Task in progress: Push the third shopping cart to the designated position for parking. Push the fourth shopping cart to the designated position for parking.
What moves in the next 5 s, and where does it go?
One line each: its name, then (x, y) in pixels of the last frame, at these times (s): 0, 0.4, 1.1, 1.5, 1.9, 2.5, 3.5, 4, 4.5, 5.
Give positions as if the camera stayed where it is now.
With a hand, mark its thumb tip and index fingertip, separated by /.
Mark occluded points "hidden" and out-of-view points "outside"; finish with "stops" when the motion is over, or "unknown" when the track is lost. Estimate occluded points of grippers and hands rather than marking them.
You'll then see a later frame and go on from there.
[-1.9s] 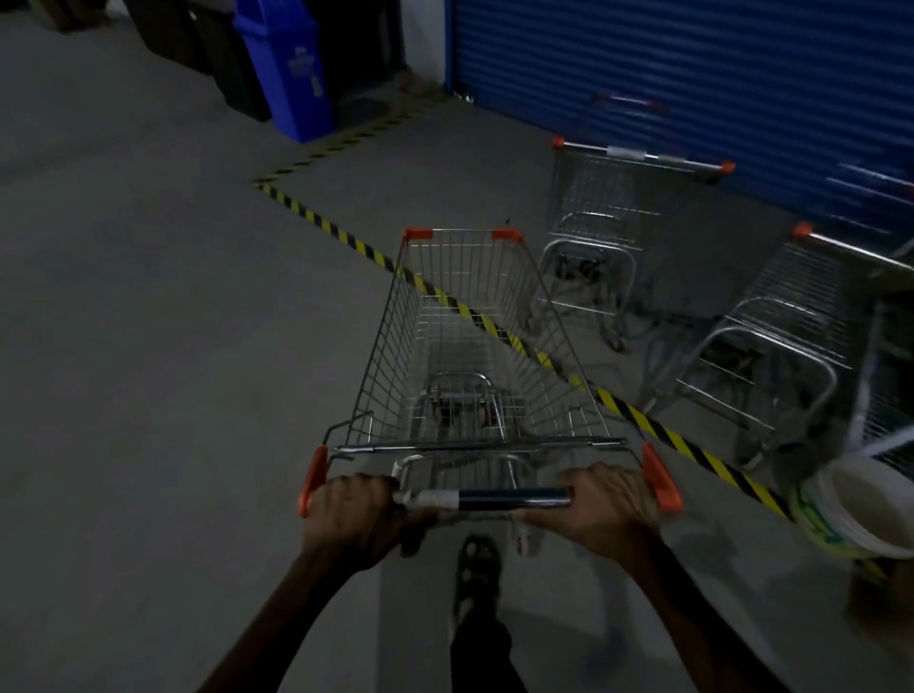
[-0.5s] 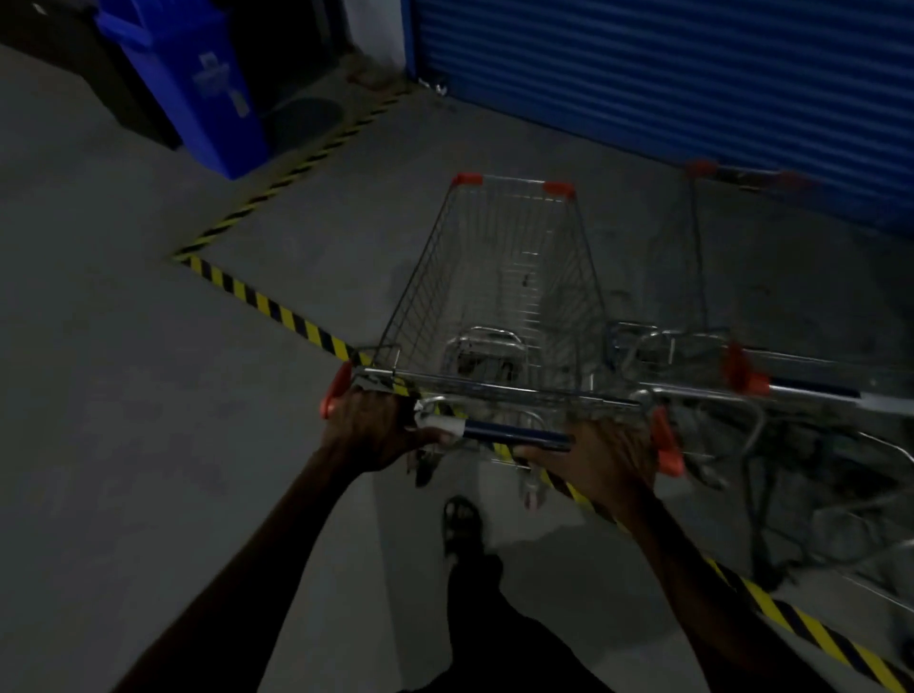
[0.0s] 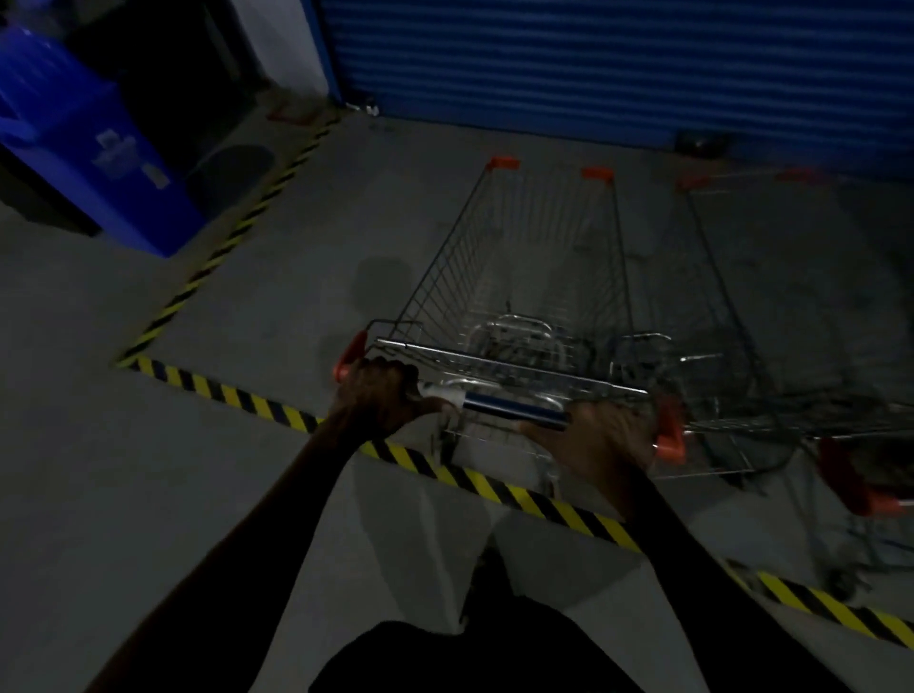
wire shopping cart with blue handle and two orange front corners: (526, 297) (545, 262) (569, 262) (526, 354) stops
left hand: (448, 400)/(398, 397) (448, 303)/(415, 295) (441, 289)/(442, 272) (504, 438)/(529, 408) outside outside unknown
right hand: (519, 425)/(571, 438) (485, 326)/(529, 343) (481, 311)/(517, 314) (537, 482)/(583, 491) outside outside unknown

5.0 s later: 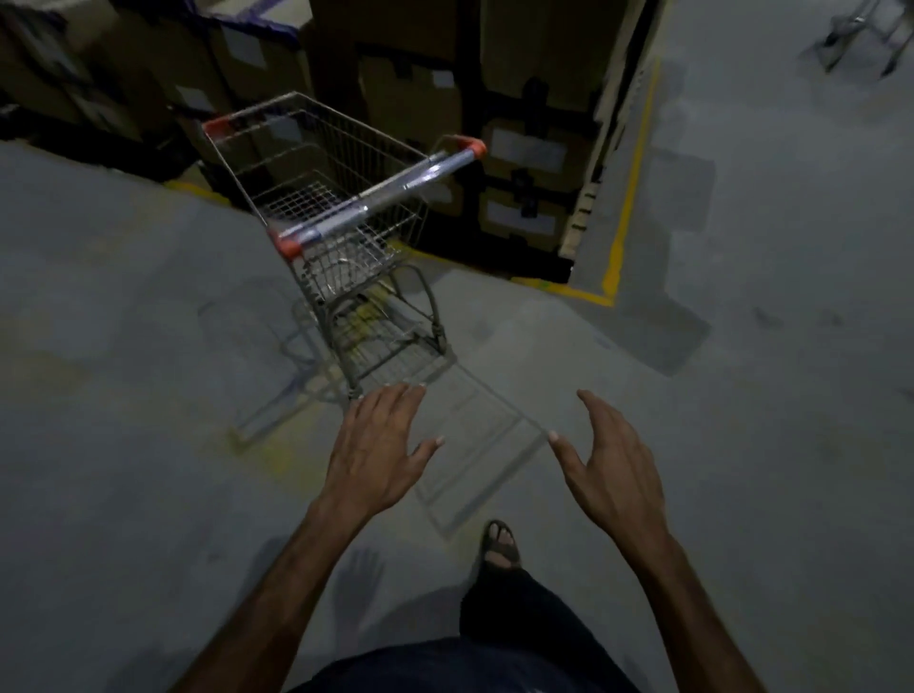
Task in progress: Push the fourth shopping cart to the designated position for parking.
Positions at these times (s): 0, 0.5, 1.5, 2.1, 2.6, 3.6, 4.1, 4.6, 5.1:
wire shopping cart with taped handle and one orange front corner: (343, 229) (343, 229) (300, 264) (271, 457) outside outside hidden hidden hidden
left hand: (439, 433)/(417, 390) (398, 286)/(368, 274) (420, 202)/(383, 248) (468, 269)/(486, 327) (565, 449)/(614, 504) outside unknown
right hand: (555, 431)/(585, 392) (476, 249)/(483, 222) (432, 175)/(445, 170) (446, 237)/(416, 231) (517, 423)/(452, 404) outside unknown

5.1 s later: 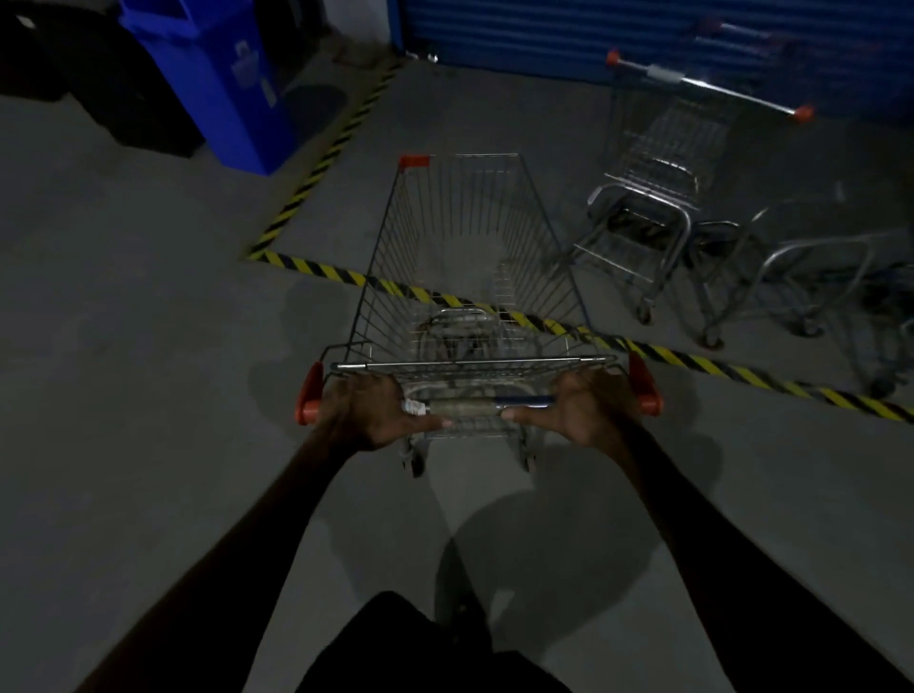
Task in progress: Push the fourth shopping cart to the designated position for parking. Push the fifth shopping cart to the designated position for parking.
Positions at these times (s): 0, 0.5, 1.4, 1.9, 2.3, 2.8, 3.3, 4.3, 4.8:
wire shopping cart with taped handle and one orange front corner: (464, 286) (431, 127) (462, 5) (454, 7) (536, 168) (536, 168) hidden hidden hidden
left hand: (445, 423)/(376, 425) (411, 218)/(368, 226) (427, 64)/(399, 69) (422, 53)/(407, 73) (431, 59)/(442, 57) (427, 184)/(467, 176) (185, 386)/(229, 435) outside unknown
right hand: (507, 412)/(575, 417) (451, 212)/(505, 228) (451, 61)/(487, 78) (453, 64)/(483, 88) (453, 78)/(481, 84) (394, 241)/(410, 276) (100, 418)/(35, 473) outside unknown

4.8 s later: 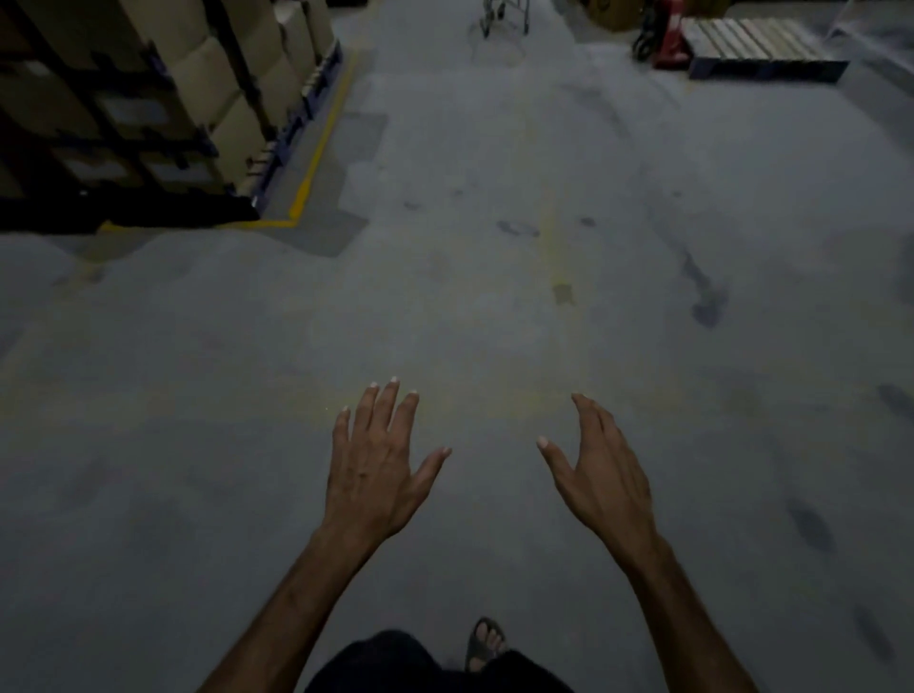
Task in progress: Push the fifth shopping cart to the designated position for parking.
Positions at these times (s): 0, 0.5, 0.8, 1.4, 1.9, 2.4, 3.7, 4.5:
left hand: (443, 442)/(408, 396) (449, 241)/(426, 227) (451, 154)/(436, 147) (477, 70)/(463, 70) (465, 34)/(453, 37) outside outside outside
right hand: (548, 434)/(583, 391) (517, 243)/(541, 222) (513, 159)/(535, 147) (523, 70)/(537, 64) (508, 35)/(518, 30) outside outside outside

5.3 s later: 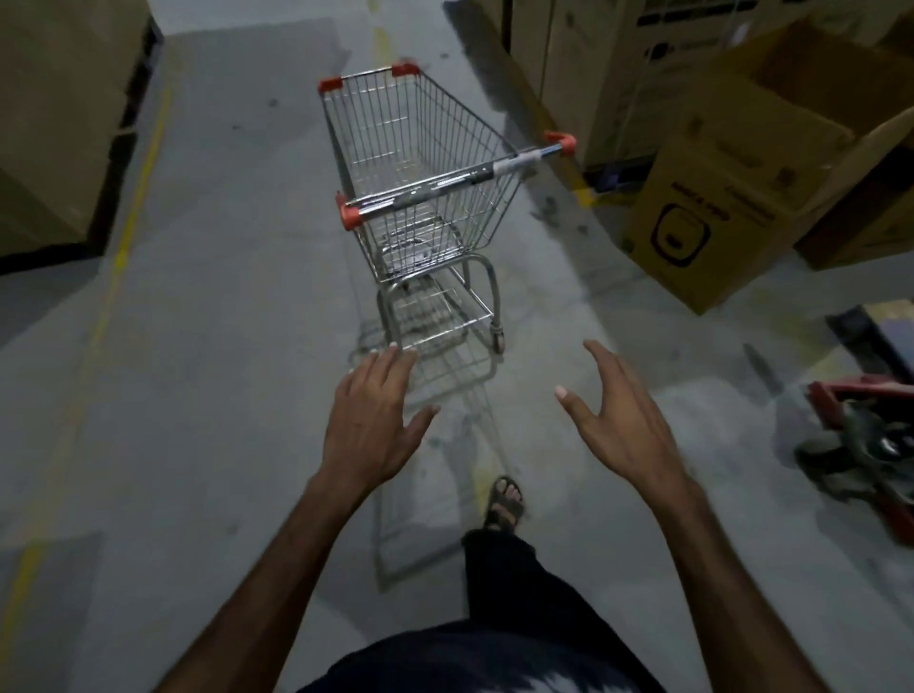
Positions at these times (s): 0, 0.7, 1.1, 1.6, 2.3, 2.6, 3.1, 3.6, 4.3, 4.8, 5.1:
wire shopping cart with chrome handle and two orange front corners: (421, 193) (428, 115) (402, 102) (362, 130) (240, 368) (123, 677) outside hidden hidden hidden hidden
left hand: (435, 404)/(408, 356) (443, 190)/(418, 202) (431, 168)/(393, 199) (424, 197)/(403, 241) (388, 375)/(413, 453) (335, 579)/(387, 661) outside unknown
right hand: (562, 386)/(590, 339) (498, 162)/(506, 158) (476, 167)/(507, 168) (456, 173)/(480, 170) (381, 322)/(377, 300) (309, 497)/(301, 453) outside unknown

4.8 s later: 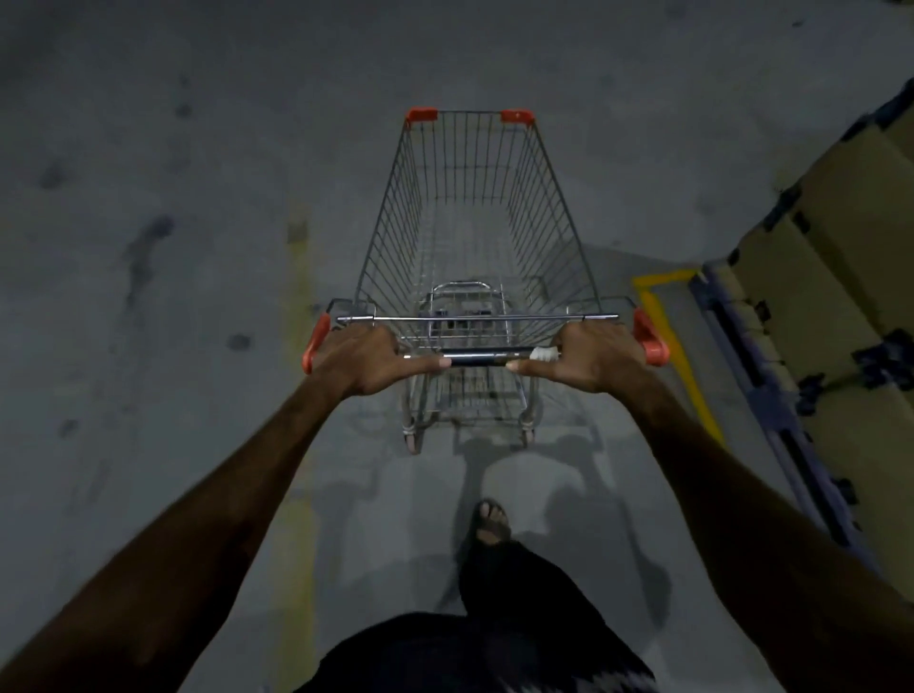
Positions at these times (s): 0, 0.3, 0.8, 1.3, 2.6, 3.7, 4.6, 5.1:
wire shopping cart with chrome handle and two orange front corners: (468, 246) (431, 117) outside outside outside outside outside outside
left hand: (449, 356)/(385, 379) (423, 205)/(369, 242) (384, 50)/(345, 85) outside outside outside outside outside
right hand: (512, 367)/(574, 371) (472, 216)/(526, 224) (422, 65)/(466, 83) outside outside outside outside outside

